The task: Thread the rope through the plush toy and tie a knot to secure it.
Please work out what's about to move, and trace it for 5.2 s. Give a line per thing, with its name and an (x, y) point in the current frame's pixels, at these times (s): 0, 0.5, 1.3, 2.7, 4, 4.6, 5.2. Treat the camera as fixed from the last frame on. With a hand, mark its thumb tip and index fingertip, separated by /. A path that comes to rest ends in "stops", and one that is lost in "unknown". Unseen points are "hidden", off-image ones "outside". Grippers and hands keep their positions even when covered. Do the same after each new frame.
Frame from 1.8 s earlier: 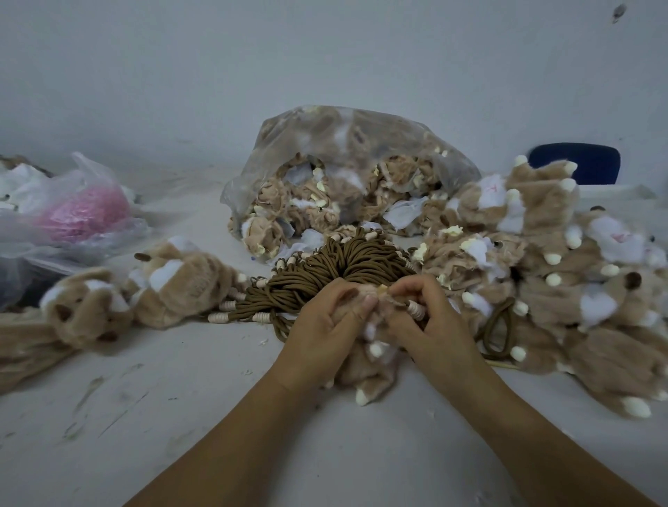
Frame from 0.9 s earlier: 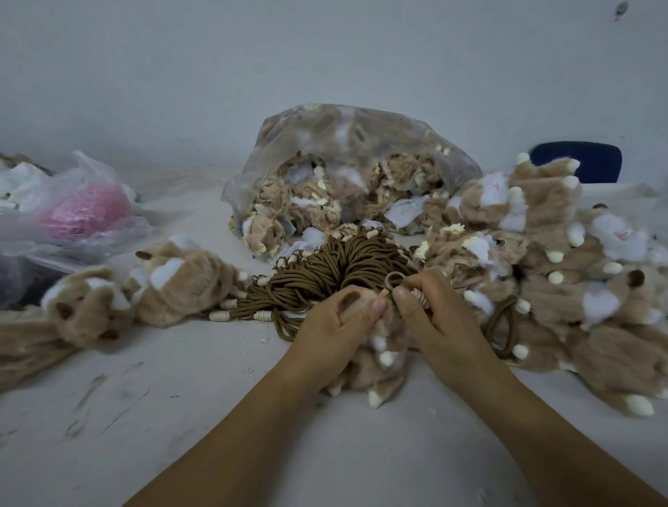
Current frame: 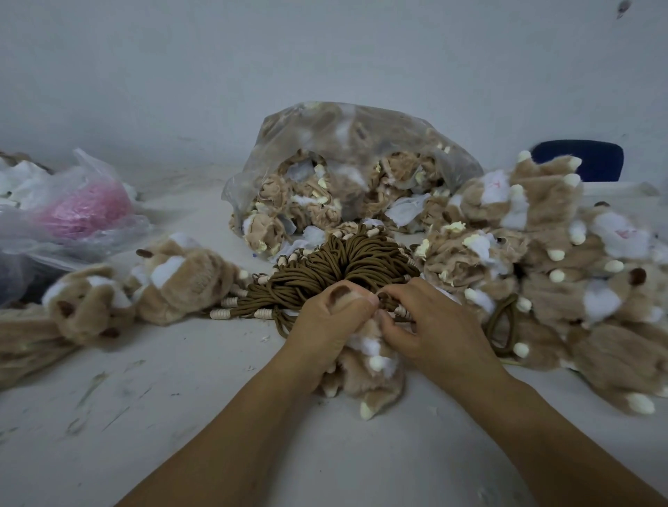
brown rope loop with metal ring: (402, 310) (407, 308) (398, 302) (398, 314) (398, 314) (405, 309) (402, 297)
left hand: (378, 298)/(378, 306) (371, 290)/(380, 299) (379, 300)/(385, 303) (366, 302)/(371, 306) (374, 303)/(379, 305) (376, 303)/(392, 280) (376, 289)/(377, 297)
right hand: (379, 312)/(375, 299) (383, 307)/(383, 296) (384, 297)/(374, 279) (377, 311)/(361, 275) (373, 314)/(362, 287) (381, 304)/(374, 293) (393, 293)/(391, 278)

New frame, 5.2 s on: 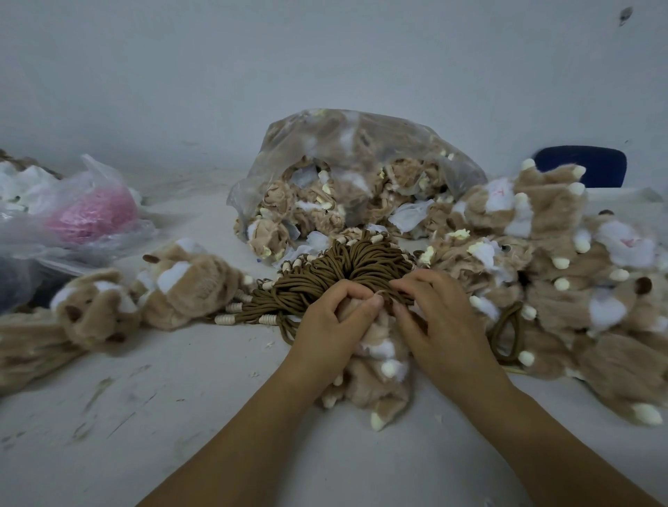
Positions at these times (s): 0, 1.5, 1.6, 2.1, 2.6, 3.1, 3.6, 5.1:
brown and white plush hamster: (373, 368) (371, 375) (372, 375) (370, 376) (368, 377) (370, 380) (368, 382) (368, 386)
brown rope loop with metal ring: (407, 304) (409, 323) (410, 322) (404, 328) (400, 328) (406, 325) (402, 334) (393, 327)
left hand: (381, 297)/(382, 305) (384, 302)/(384, 314) (385, 304)/(386, 313) (376, 305)/(377, 316) (378, 303)/(372, 319) (383, 309)/(383, 315) (385, 319)/(384, 326) (383, 309)/(386, 321)
right hand: (398, 301)/(396, 285) (382, 319)/(375, 310) (383, 319)/(376, 311) (378, 323)/(362, 305) (373, 331)/(360, 307) (377, 327)/(380, 320) (375, 334)/(400, 339) (371, 322)/(385, 323)

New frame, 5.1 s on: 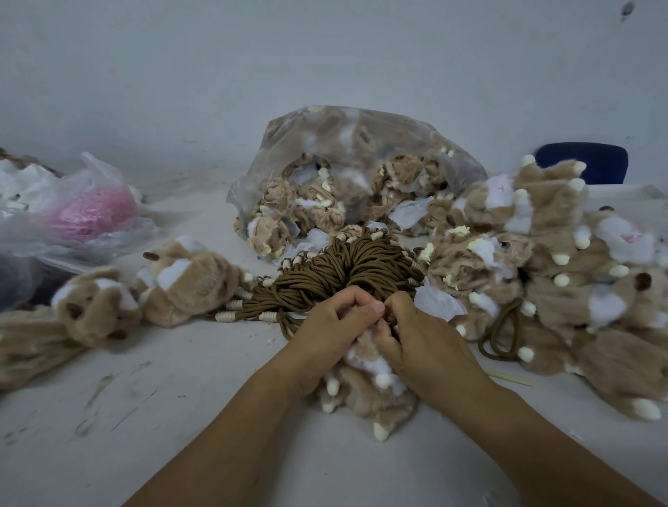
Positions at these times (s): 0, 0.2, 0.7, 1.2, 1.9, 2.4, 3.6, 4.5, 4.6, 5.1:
brown and white plush hamster: (367, 382) (366, 379) (368, 378) (366, 378) (374, 375) (383, 350) (388, 353) (380, 337) (390, 329) (405, 315)
brown rope loop with metal ring: (392, 323) (389, 321) (389, 316) (387, 318) (405, 302) (412, 297) (408, 303) (431, 348) (434, 353) (449, 297)
left hand: (383, 305)/(386, 317) (383, 305)/(384, 317) (381, 314)/(383, 314) (379, 301)/(380, 315) (386, 334)/(396, 336) (381, 304)/(394, 283) (385, 300)/(381, 279) (376, 306)/(373, 286) (399, 321)/(379, 310) (402, 315)/(401, 283)
right hand: (371, 319)/(385, 319) (370, 324)/(382, 323) (374, 318)/(380, 319) (371, 320)/(371, 316) (395, 303)/(382, 281) (398, 293)/(389, 276) (391, 299)/(382, 283) (403, 290)/(396, 291) (427, 278)/(420, 284) (410, 290)/(418, 284)

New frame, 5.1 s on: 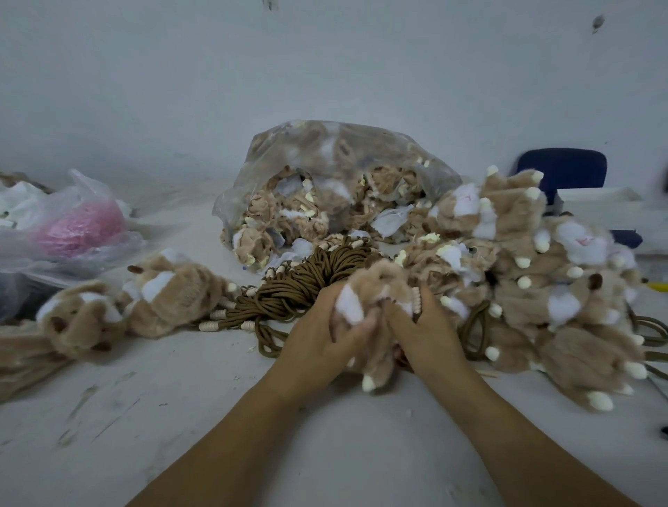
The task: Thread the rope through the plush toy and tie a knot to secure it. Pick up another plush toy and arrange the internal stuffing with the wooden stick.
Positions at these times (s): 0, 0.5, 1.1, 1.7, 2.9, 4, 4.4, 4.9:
brown and white plush hamster: (376, 319) (391, 228) (513, 285) (535, 297) (475, 314) stops
brown rope loop with metal ring: (415, 301) (440, 271) (467, 240) (421, 265) stops
inside-out plush toy with white lining: (449, 270) (449, 270) (449, 270) (449, 270) (364, 303) (352, 309) (352, 304) (339, 298)
thin wooden stick: (451, 362) (451, 362) (451, 362) (451, 362) hidden (490, 400) (485, 398) (484, 392)
left hand: (371, 319)/(371, 289) (359, 207)/(372, 202) (481, 271)/(455, 248) (365, 214)/(373, 229) (343, 293)/(360, 294) (346, 295)/(361, 290) (362, 311)/(365, 297) (354, 311)/(353, 284)
right hand: (382, 295)/(389, 289) (383, 313)/(392, 339) (429, 289)/(425, 322) (479, 284)/(465, 278) (388, 296)/(374, 307) (376, 307)/(383, 327) (378, 301)/(376, 315) (349, 310)/(358, 289)

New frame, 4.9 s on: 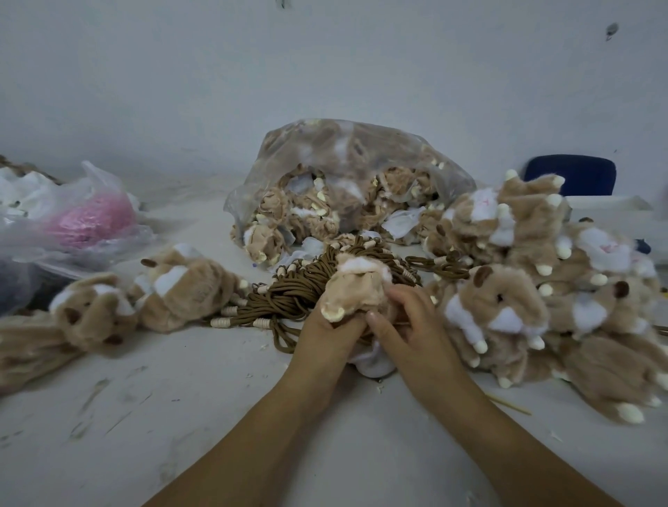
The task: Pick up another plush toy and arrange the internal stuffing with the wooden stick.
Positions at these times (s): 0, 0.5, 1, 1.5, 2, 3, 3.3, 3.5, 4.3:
inside-out plush toy with white lining: (360, 298) (375, 301) (375, 308) (372, 309) (368, 319) (384, 316) (387, 319) (382, 314) (372, 312)
left hand: (371, 312)/(370, 285) (378, 316)/(385, 305) (376, 301)/(370, 308) (376, 311)/(378, 307) (367, 311)/(383, 306) (367, 295)/(382, 269) (398, 329)/(392, 280) (385, 322)/(371, 266) (374, 324)/(371, 300)
right hand: (368, 310)/(376, 290) (386, 321)/(396, 320) (397, 311)/(413, 321) (388, 315)/(402, 313) (383, 310)/(401, 323) (375, 322)/(383, 308) (394, 311)/(399, 318) (390, 303)/(395, 317) (376, 322)/(387, 310)

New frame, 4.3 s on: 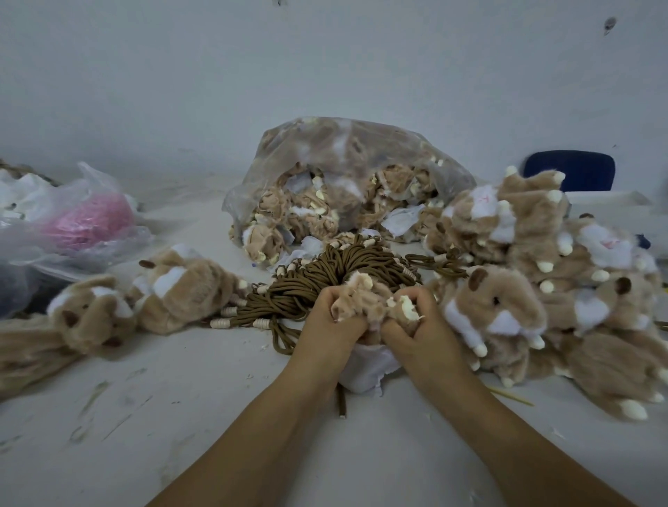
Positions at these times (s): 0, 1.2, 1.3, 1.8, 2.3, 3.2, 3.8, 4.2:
inside-out plush toy with white lining: (373, 312) (375, 313) (380, 310) (332, 304) (358, 307) (374, 328) (388, 331) (389, 328)
left hand: (375, 323)/(372, 299) (357, 325)/(374, 319) (374, 318)/(390, 305) (326, 306)/(331, 299) (374, 321)/(355, 269) (388, 310)/(405, 315) (386, 309)/(399, 317) (402, 332)/(410, 315)
right hand: (377, 321)/(387, 309) (392, 307)/(377, 302) (397, 295)/(392, 291) (358, 326)/(361, 329) (378, 327)/(377, 318) (402, 303)/(387, 306) (408, 285)/(415, 311) (406, 284)/(399, 312)

